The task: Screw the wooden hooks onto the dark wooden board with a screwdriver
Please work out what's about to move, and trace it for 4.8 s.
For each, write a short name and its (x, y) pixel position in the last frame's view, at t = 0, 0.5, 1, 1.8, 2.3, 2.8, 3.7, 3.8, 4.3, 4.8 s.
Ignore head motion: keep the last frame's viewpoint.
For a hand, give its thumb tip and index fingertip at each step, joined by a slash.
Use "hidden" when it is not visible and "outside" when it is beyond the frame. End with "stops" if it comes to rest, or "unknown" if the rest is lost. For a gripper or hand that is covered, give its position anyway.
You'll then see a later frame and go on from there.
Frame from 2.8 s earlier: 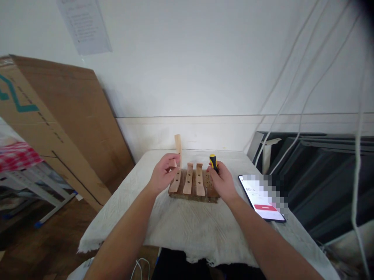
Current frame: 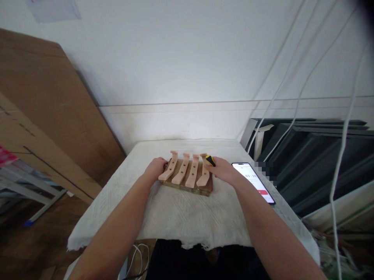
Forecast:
yellow and black screwdriver: (212, 162) (211, 166) (210, 166) (214, 163) (214, 163) (212, 163) (211, 165) (212, 164) (221, 153) (219, 162)
small metal screw: hidden hidden hidden hidden hidden hidden hidden hidden (194, 139) (207, 155)
left hand: (168, 169)/(170, 168) (166, 171)/(167, 172) (166, 170)/(165, 173) (166, 169)/(165, 172) (158, 169)/(157, 170) (157, 170)/(156, 171) (159, 169)/(158, 169) (158, 168)/(158, 168) (189, 142)/(188, 145) (202, 153)/(202, 159)
right hand: (205, 166)/(208, 168) (206, 171)/(205, 171) (206, 171)/(208, 174) (208, 167)/(212, 175) (209, 165)/(213, 172) (205, 165)/(211, 172) (205, 165)/(211, 170) (205, 165)/(211, 170) (211, 150)/(214, 153) (206, 160)/(203, 152)

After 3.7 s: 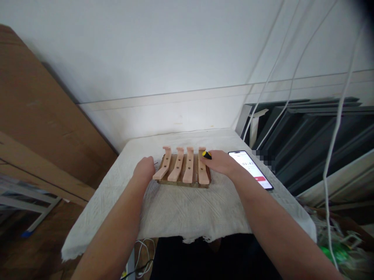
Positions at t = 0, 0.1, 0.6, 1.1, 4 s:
yellow and black screwdriver: (207, 156) (208, 156) (216, 143) (215, 153) (206, 156)
small metal screw: hidden hidden (185, 133) (202, 152) hidden
left hand: (153, 166)/(153, 166) (152, 165)/(152, 165) (181, 135)/(180, 137) (195, 145)/(196, 151) unknown
right hand: (201, 157)/(207, 162) (201, 157)/(207, 162) (206, 141)/(209, 143) (201, 152)/(196, 144) (204, 160)/(204, 162)

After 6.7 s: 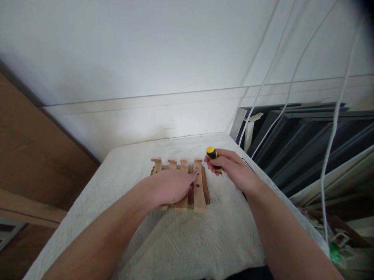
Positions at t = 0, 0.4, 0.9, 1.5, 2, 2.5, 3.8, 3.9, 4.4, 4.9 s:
yellow and black screwdriver: (214, 159) (214, 151) (206, 157) (207, 155) (208, 153) (207, 154) (205, 157) (206, 156) (207, 153) (207, 152)
left hand: (190, 184)/(194, 182) (193, 184)/(190, 185) (195, 184)/(197, 185) (191, 184)/(197, 185) (201, 166)/(196, 172) (206, 155)/(203, 154) (202, 185)/(191, 189) stops
right hand: (208, 161)/(207, 166) (208, 154)/(205, 152) (199, 161)/(199, 162) (201, 159)/(201, 159) (201, 159)/(203, 160) (200, 161)/(203, 164) (203, 161)/(198, 160) (204, 161)/(198, 158) (202, 158)/(203, 148) (198, 158)/(201, 153)

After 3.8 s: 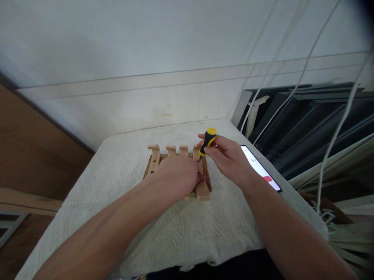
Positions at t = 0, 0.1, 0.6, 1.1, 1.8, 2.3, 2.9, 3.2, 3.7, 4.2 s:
right hand: (204, 147)/(198, 146) (206, 147)/(199, 145) (204, 144)/(204, 133) (199, 145)/(202, 139) (202, 145)/(203, 134) (201, 146)/(206, 138) (198, 147)/(203, 143) (203, 146)/(199, 135) (201, 146)/(204, 136) (200, 148)/(204, 138)

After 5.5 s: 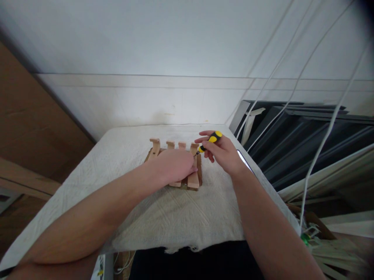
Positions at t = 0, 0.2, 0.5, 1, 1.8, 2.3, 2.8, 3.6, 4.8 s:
yellow and black screwdriver: (209, 142) (207, 141) (207, 141) (201, 138) stops
right hand: (201, 142)/(200, 136) (198, 142)/(200, 142) (196, 144)/(201, 142) (198, 145)/(198, 141) (196, 142)/(201, 137) (196, 141)/(202, 137) (195, 143)/(198, 139) stops

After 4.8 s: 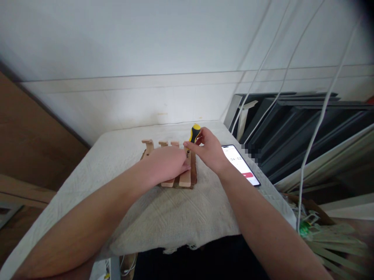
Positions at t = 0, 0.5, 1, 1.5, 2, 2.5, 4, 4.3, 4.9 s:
left hand: (189, 164)/(179, 166) (194, 134)/(189, 130) (192, 136)/(190, 135) (189, 134)/(191, 130) (191, 137)/(192, 134) (190, 135)/(190, 126) (188, 137)/(187, 141) (194, 136)/(185, 136) (190, 132)/(185, 138)
right hand: (184, 143)/(193, 138) (185, 145)/(191, 143) (185, 146)/(184, 148) (186, 146)/(182, 143) (187, 146)/(186, 144) (186, 147)/(187, 144) (187, 147)/(186, 141) (186, 150)/(190, 146) (188, 144)/(185, 139)

